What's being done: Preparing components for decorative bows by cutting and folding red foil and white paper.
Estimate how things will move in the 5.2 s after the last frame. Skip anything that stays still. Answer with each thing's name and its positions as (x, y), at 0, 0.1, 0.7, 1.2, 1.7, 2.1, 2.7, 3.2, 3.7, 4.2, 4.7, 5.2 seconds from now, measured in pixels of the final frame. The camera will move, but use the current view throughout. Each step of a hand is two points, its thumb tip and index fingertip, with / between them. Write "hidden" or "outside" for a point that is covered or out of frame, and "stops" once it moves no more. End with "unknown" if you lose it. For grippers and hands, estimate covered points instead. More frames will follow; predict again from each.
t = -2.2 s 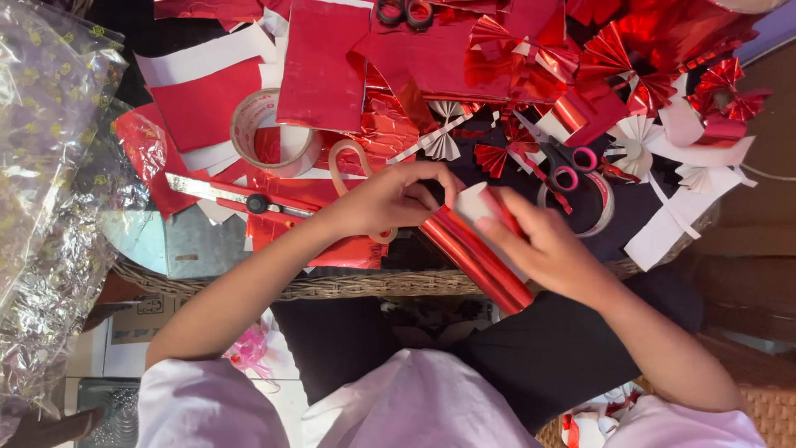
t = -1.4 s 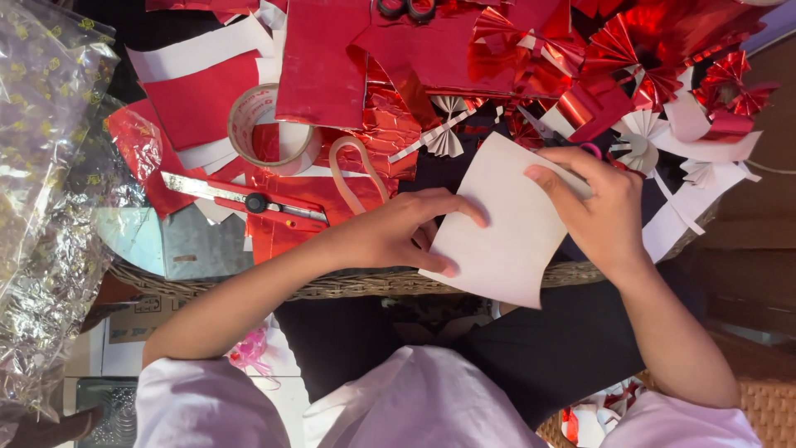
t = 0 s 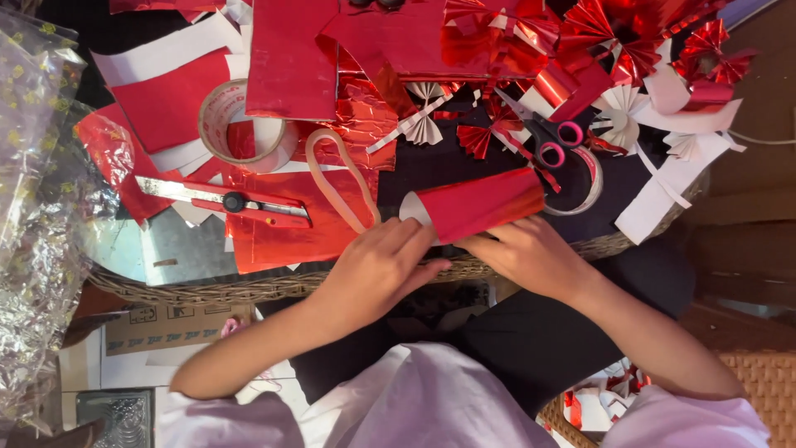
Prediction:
red foil sheet with white back: (473, 208) (460, 200) (446, 194) (457, 202) (473, 241) (494, 234) (481, 239) (488, 211) (478, 194) stops
left hand: (442, 262)/(435, 238) (452, 268)/(453, 178) (457, 259)/(465, 177) (423, 189)/(448, 166) (410, 247)/(445, 195) (443, 334)/(445, 233) (423, 268)/(417, 203) (466, 206)/(468, 181) (454, 188)/(458, 174) stops
right hand: (471, 243)/(460, 243) (464, 237)/(453, 240) (471, 264)/(469, 260) (491, 248)/(475, 244) (519, 254)/(516, 253) (557, 244)/(556, 251) (546, 211)/(559, 191) (504, 150)/(542, 121) (468, 181)/(490, 140) stops

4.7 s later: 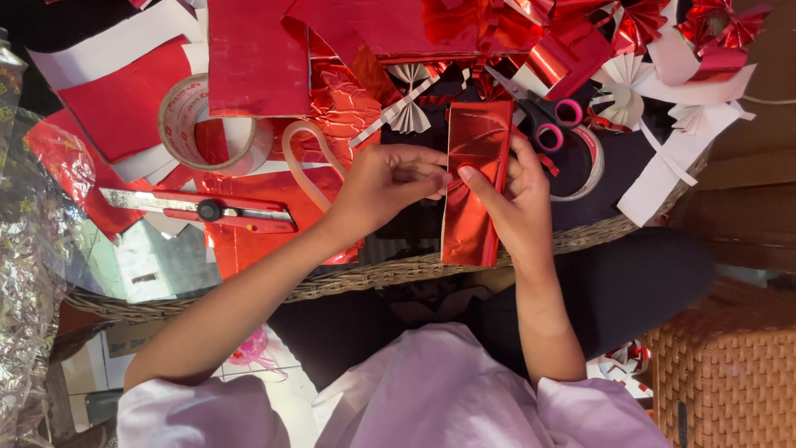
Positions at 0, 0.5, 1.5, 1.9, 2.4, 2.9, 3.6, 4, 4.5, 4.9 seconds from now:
red foil sheet with white back: (475, 184) (477, 182) (458, 234) (459, 222) (453, 219) (450, 222) (435, 236) (435, 237) (440, 251) (434, 249)
left hand: (442, 184)/(452, 162) (446, 187)/(453, 160) (426, 220)/(408, 178) (431, 217)/(400, 179) (426, 215)/(400, 183) (425, 220)/(410, 190) (406, 231)/(394, 211) (410, 230)/(396, 210) (455, 222)/(456, 173) (425, 222)/(454, 172)
right hand: (462, 170)/(488, 130) (462, 170)/(488, 130) (454, 224)/(448, 215) (460, 220)/(450, 206) (459, 219)/(449, 207) (456, 223)/(448, 215) (458, 224)/(460, 207) (454, 228)/(452, 171) (458, 225)/(466, 117) (451, 246)/(470, 144)

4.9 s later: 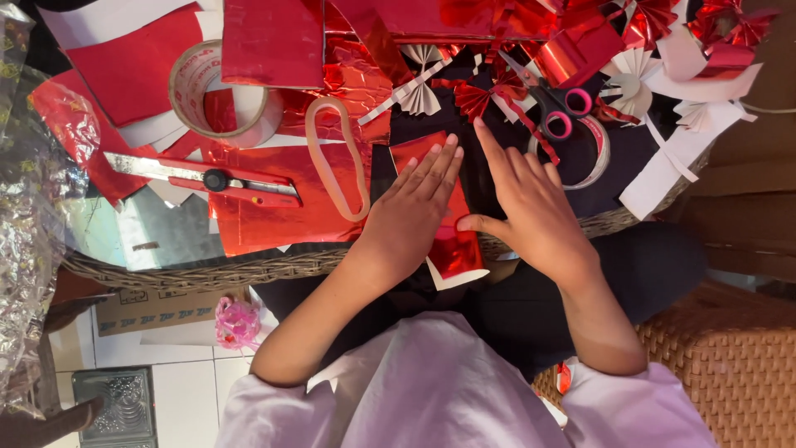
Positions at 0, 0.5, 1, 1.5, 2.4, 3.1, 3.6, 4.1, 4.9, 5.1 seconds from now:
red foil sheet with white back: (442, 214) (443, 212) (458, 184) (452, 179) (404, 184) (404, 184) (456, 189) (461, 183) (457, 173) (457, 173)
red utility knife: (205, 178) (205, 178) (205, 178) (205, 178) (185, 179) (470, 220) (550, 251) (552, 251) (530, 246) (525, 247)
left hand: (426, 205)/(458, 155) (428, 204)/(449, 148) (446, 170)/(418, 123) (445, 167)/(418, 122) (469, 177)/(418, 123) (432, 241)/(470, 175) (471, 200)/(426, 145) (482, 190)/(431, 129) (473, 168)/(423, 121) (478, 172)/(426, 121)
right hand: (452, 228)/(476, 126) (461, 225)/(482, 135) (469, 180)/(457, 159) (491, 230)/(486, 189) (247, 187)/(205, 152) (464, 259)/(491, 238) (541, 266)/(560, 237) (549, 268)/(561, 241) (527, 263)/(527, 227) (519, 266)/(520, 226)

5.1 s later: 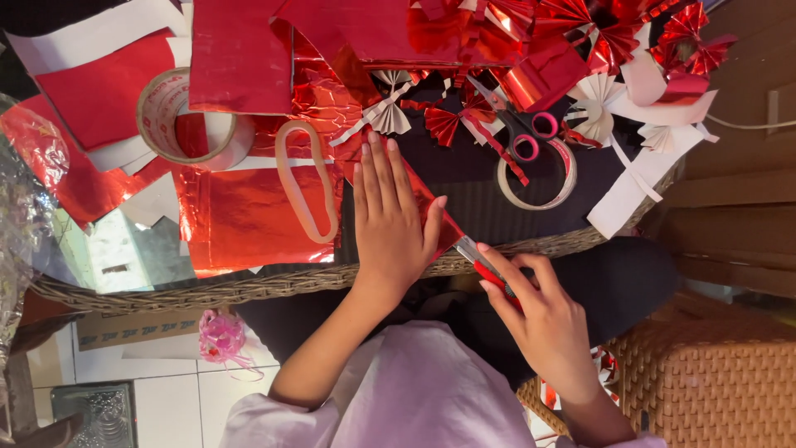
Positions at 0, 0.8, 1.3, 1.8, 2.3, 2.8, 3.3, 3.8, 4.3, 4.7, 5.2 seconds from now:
red foil sheet with white back: (414, 202) (417, 211) (413, 212) (413, 210) (408, 211) (413, 210) (409, 211) (405, 214) (404, 224) stops
red utility knife: (490, 269) (490, 272) (490, 268) (491, 268) (492, 260) (482, 269) (479, 262) (474, 256) (470, 267) (466, 269) (460, 260)
left hand: (445, 194)/(392, 145) (434, 193)/(394, 146) (434, 193)/(392, 146) (432, 193)/(391, 146) (431, 195)/(394, 145) (432, 198)/(400, 145) (430, 198)/(400, 145) (423, 201)/(399, 147) (426, 215)/(405, 158) (424, 223)/(410, 165) (423, 229)/(412, 168)
right hand: (486, 286)/(485, 247) (486, 287)/(485, 247) (488, 287)/(485, 247) (488, 285)/(485, 247) (486, 274)/(483, 240) (480, 286)/(476, 250) (482, 283)/(476, 245) (467, 270)/(467, 231) (469, 287)/(466, 247) (459, 285)/(459, 246) (459, 284)/(460, 244)

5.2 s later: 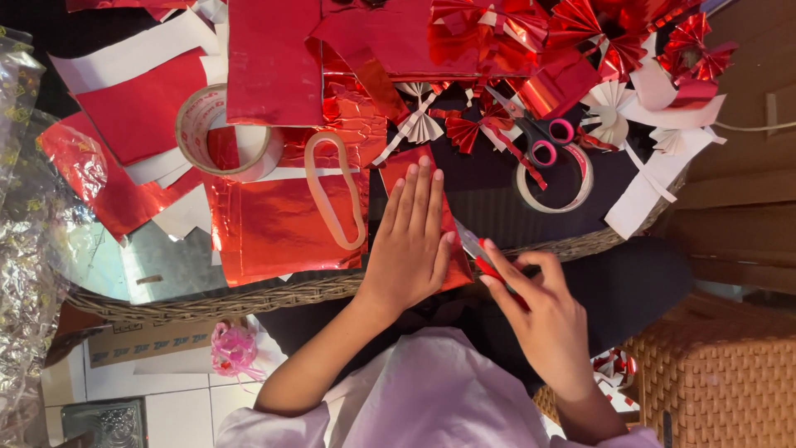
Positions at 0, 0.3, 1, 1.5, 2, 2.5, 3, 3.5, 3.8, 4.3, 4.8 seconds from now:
red utility knife: (488, 261) (485, 255) (488, 249) (486, 243) (522, 239) (510, 243) (486, 231) (482, 213) (508, 212) (495, 223) (482, 206)
left hand: (452, 232)/(440, 174) (452, 233)/(441, 175) (440, 207)/(432, 157) (446, 208)/(435, 154) (465, 225)/(435, 158) (459, 221)/(438, 159) (450, 214)/(439, 159) (447, 213)/(437, 159) (460, 218)/(435, 156) (445, 210)/(435, 157) (457, 216)/(435, 161)
right hand: (487, 285)/(487, 246) (478, 270)/(477, 232) (483, 268)/(483, 230) (479, 254)/(479, 218) (524, 263)/(527, 226) (510, 262)/(506, 227) (481, 248)/(480, 211) (479, 230)/(479, 194) (506, 229)/(513, 192) (488, 237)/(486, 205) (475, 214)/(474, 181)

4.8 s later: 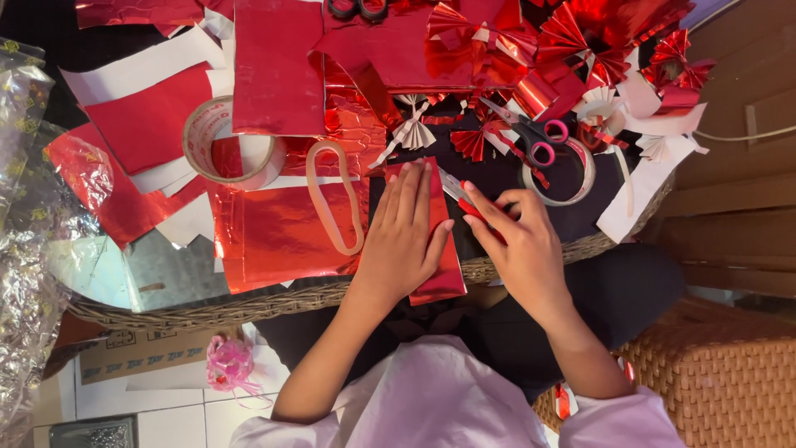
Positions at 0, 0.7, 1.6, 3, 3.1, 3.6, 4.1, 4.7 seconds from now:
red foil sheet with white back: (435, 230) (439, 227) (434, 242) (526, 227) (547, 224) (551, 236) (481, 217) (450, 211)
cut half of white-backed red foil: hidden hidden hidden (431, 223) (430, 216) (326, 260) (242, 121) (242, 149)
red utility knife: (476, 210) (470, 210) (474, 218) (508, 203) stops
left hand: (452, 221)/(431, 168) (446, 224)/(430, 169) (467, 237)/(440, 172) (482, 300)/(451, 187) (475, 314)/(467, 220) (329, 302)/(323, 295) (245, 192)/(295, 127) (380, 149)/(387, 130)
right hand: (470, 219)/(468, 187) (469, 224)/(472, 192) (472, 231)/(477, 196) (514, 246)/(533, 223) (533, 248)/(555, 226) (548, 257)/(568, 233) (487, 250)/(465, 240) (469, 255)/(428, 241)

